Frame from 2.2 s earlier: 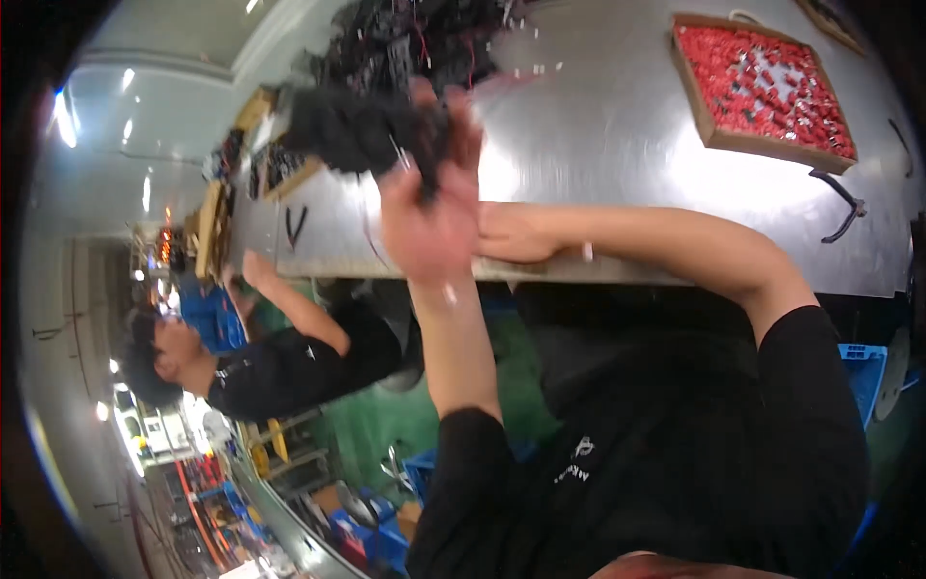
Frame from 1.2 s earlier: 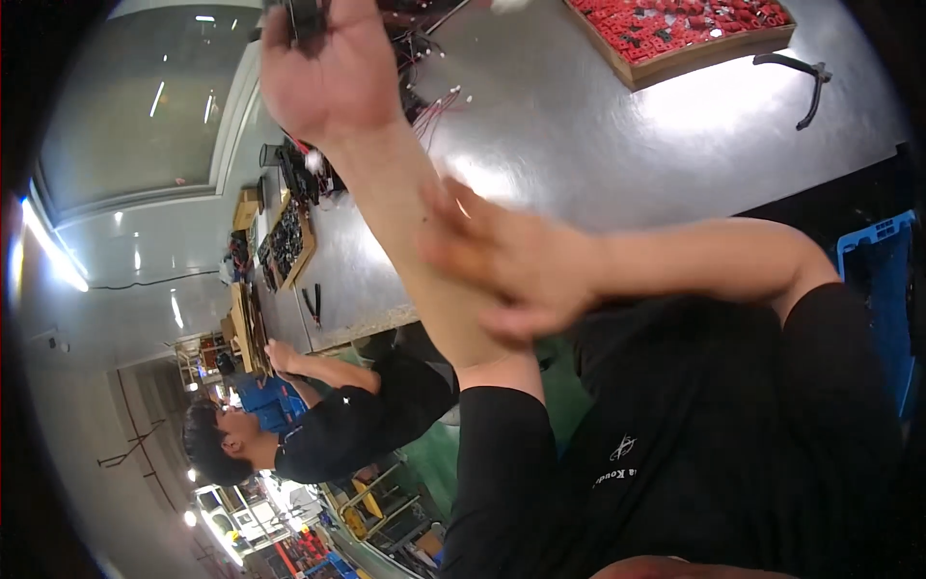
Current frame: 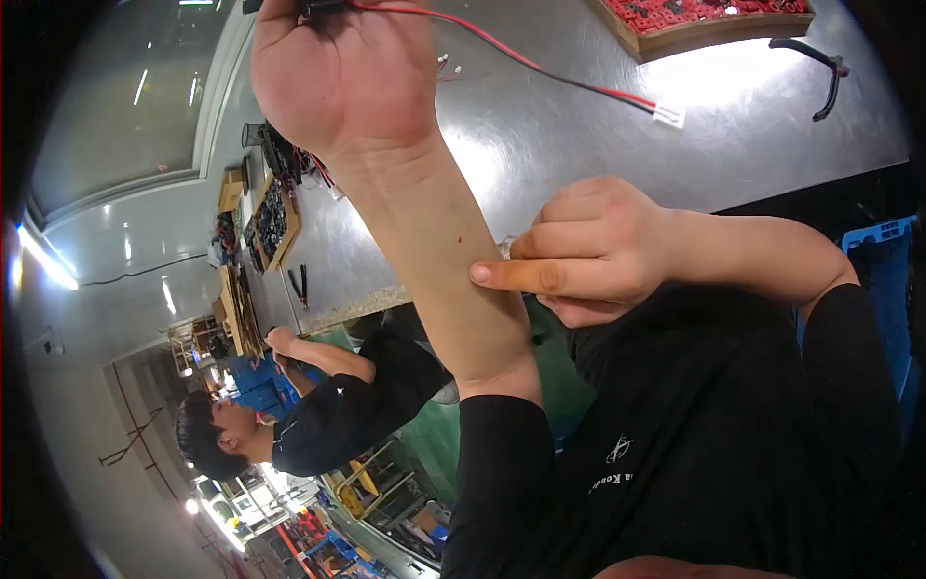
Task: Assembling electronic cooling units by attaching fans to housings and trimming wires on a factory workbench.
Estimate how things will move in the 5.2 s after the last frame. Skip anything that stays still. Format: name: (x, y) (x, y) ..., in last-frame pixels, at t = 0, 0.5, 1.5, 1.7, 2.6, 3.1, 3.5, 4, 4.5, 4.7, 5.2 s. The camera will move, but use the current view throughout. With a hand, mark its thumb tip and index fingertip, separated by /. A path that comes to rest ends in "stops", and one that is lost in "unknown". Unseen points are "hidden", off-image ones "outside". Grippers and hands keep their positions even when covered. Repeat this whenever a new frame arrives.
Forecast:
black dual-fan housing with red wires: (318, 6) (332, 25) (356, 32) (370, 35) (365, 48) (374, 60) (374, 46) (373, 30) outside outside (562, 21)
left hand: outside outside outside outside (327, 38)/outside (355, 48)/(363, 7) (330, 38)/outside (343, 43)/(350, 12) outside outside (513, 66)/outside
right hand: (549, 273)/(484, 274) (563, 260)/(496, 283) (576, 239)/(498, 137) (556, 297)/(479, 186) (554, 325)/(518, 261) (592, 241)/(599, 206) (592, 166)/(561, 160) (640, 346)/(634, 317) (638, 334)/(620, 320) (638, 278)/(608, 259) (738, 60)/(709, 50)

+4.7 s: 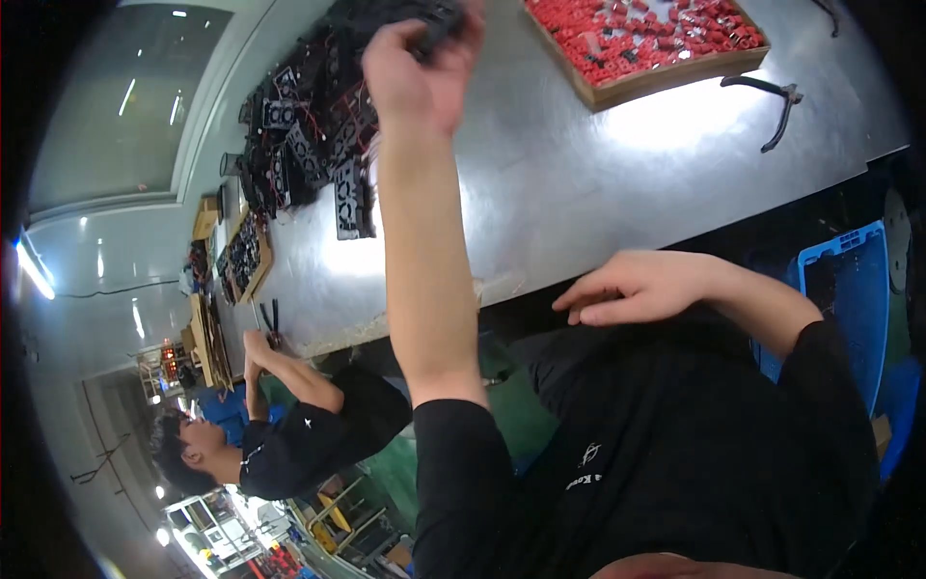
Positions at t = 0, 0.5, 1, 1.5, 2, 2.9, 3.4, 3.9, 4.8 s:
black dual-fan housing with red wires: (420, 20) (522, 80) (406, 91) (477, 94) (515, 103) (527, 102) (525, 110) (522, 104) (595, 161)
small red plastic socket: hidden hidden (644, 22) (559, 110) (537, 138) hidden hidden hidden (569, 182)
left hand: (415, 29)/(426, 7) (475, 123)/(479, 58) (420, 105)/(441, 74) (460, 115)/(503, 88) (492, 109)/(494, 87) (498, 119)/(519, 98) (493, 132)/(528, 123) (546, 151)/(507, 73) (543, 164)/(531, 128)
right hand: (587, 317)/(560, 300) (684, 111)/(657, 103) (647, 36)/(644, 18) (559, 119)/(552, 96) (549, 150)/(539, 132) (547, 158)/(541, 144) (547, 167)/(548, 158) (586, 128)/(563, 92) (622, 191)/(583, 131)

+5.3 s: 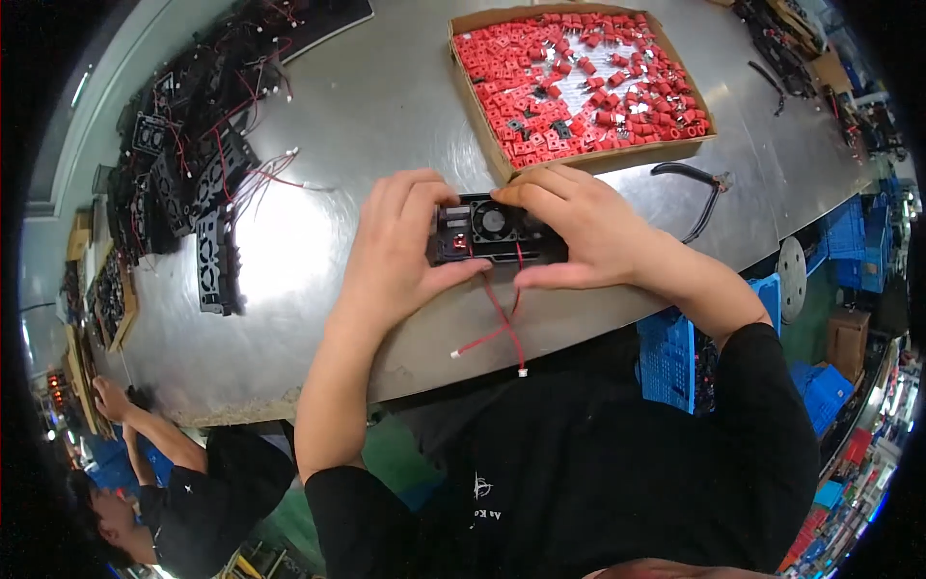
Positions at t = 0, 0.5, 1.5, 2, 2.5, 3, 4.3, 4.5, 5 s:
black dual-fan housing with red wires: (498, 230) (514, 278) (469, 256) (460, 256) (467, 256) (470, 246) (469, 237) stops
small red plastic socket: (460, 242) (481, 230) (496, 230) (499, 235) (512, 242) (510, 231) (505, 222) (503, 222) hidden
small red plastic cap: hidden hidden hidden hidden hidden (538, 123) (586, 235) (581, 234) (500, 216)
left hand: (473, 264)/(454, 205) (451, 255)/(457, 224) (455, 302)/(470, 216) (483, 294)/(472, 205) (491, 293)/(485, 204) (497, 279)/(478, 196) (493, 269)/(470, 187) stops
right hand: (527, 263)/(509, 199) (514, 293)/(517, 232) (537, 221)/(485, 162) (535, 207)/(494, 174) (523, 206)/(486, 185) (550, 125)/(546, 115) (608, 231)/(609, 220) (599, 242)/(596, 232) (523, 226)/(515, 217)

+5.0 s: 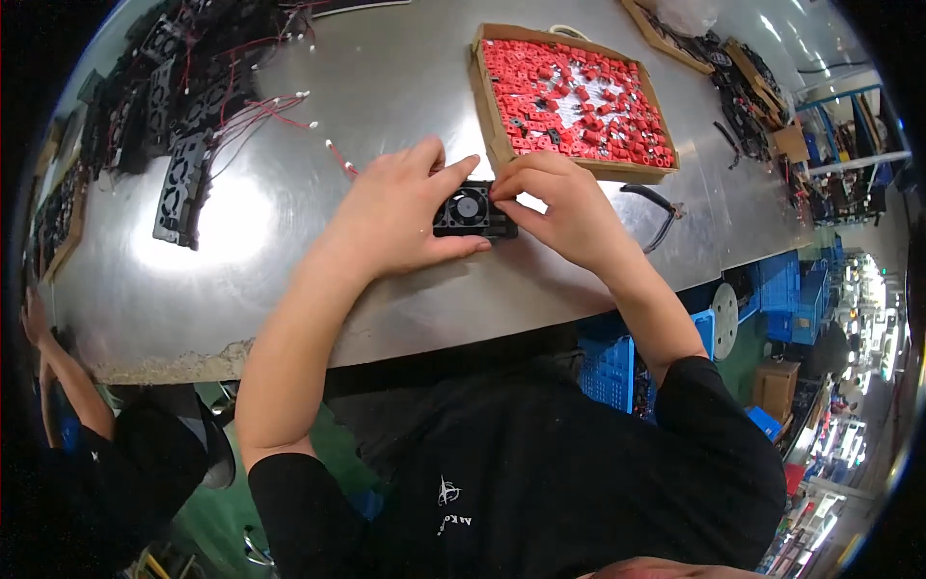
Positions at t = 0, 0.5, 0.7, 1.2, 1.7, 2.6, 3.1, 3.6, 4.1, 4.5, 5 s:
black dual-fan housing with red wires: (459, 210) (459, 209) (455, 208) (460, 204) (459, 202) (463, 204) (474, 222) (468, 218) (467, 216) (465, 215) (470, 221)
black-handled cutting pliers: (664, 213) (664, 213) (664, 213) (646, 216) (597, 198) (522, 144) (548, 178) (584, 164) (583, 150) (571, 144) (551, 128)
small red plastic cap: (493, 193) (497, 198) (490, 202) (490, 193) (491, 190) (500, 203) (504, 210) (504, 211) (504, 210) (502, 214) (507, 220)
left hand: (477, 242)/(468, 162) (479, 242)/(473, 160) (473, 242)/(476, 174) (475, 235)/(485, 163) (471, 227)/(468, 168) (483, 229)/(466, 173) (477, 249)/(466, 183) (468, 250)/(449, 182) (461, 249)/(451, 179) (457, 250)/(447, 177) (463, 260)/(457, 179)
right hand: (509, 208)/(504, 198) (524, 226)/(506, 201) (546, 238)/(517, 202) (623, 272)/(643, 203) (751, 182)/(621, 81) (652, 156)/(566, 72) (689, 189)/(515, 138) (694, 156)/(571, 165) (669, 121)/(554, 174) (658, 105)/(551, 181) (626, 66)/(538, 129)

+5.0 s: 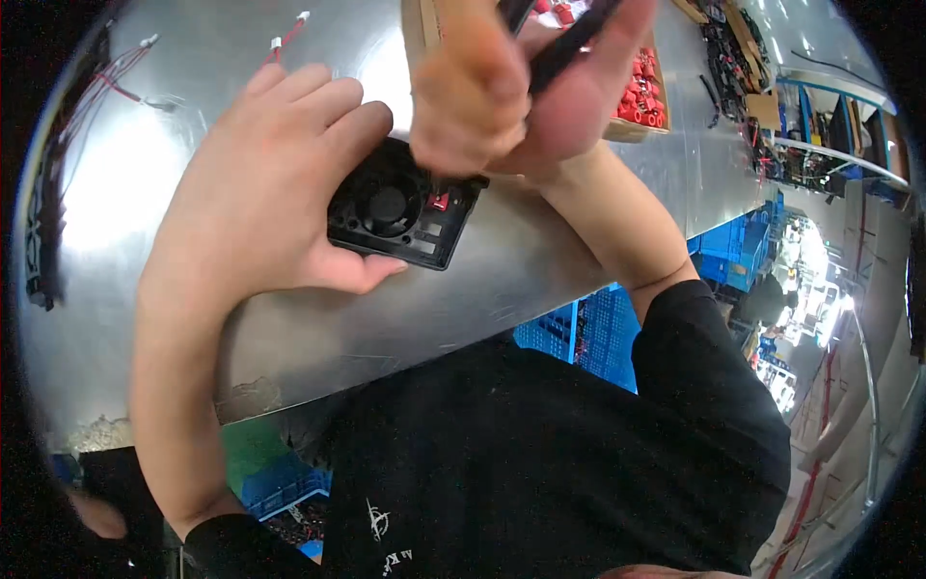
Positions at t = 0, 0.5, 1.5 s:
black-handled cutting pliers: (528, 61) (539, 121) (532, 258)
small red plastic cap: (438, 201) (438, 171) hidden
left hand: (373, 258)/(361, 135) (391, 244)/(348, 157) (387, 238)/(343, 164)
right hand: outside/(516, 69) (785, 214)/(527, 43) (608, 409)/(493, 225)

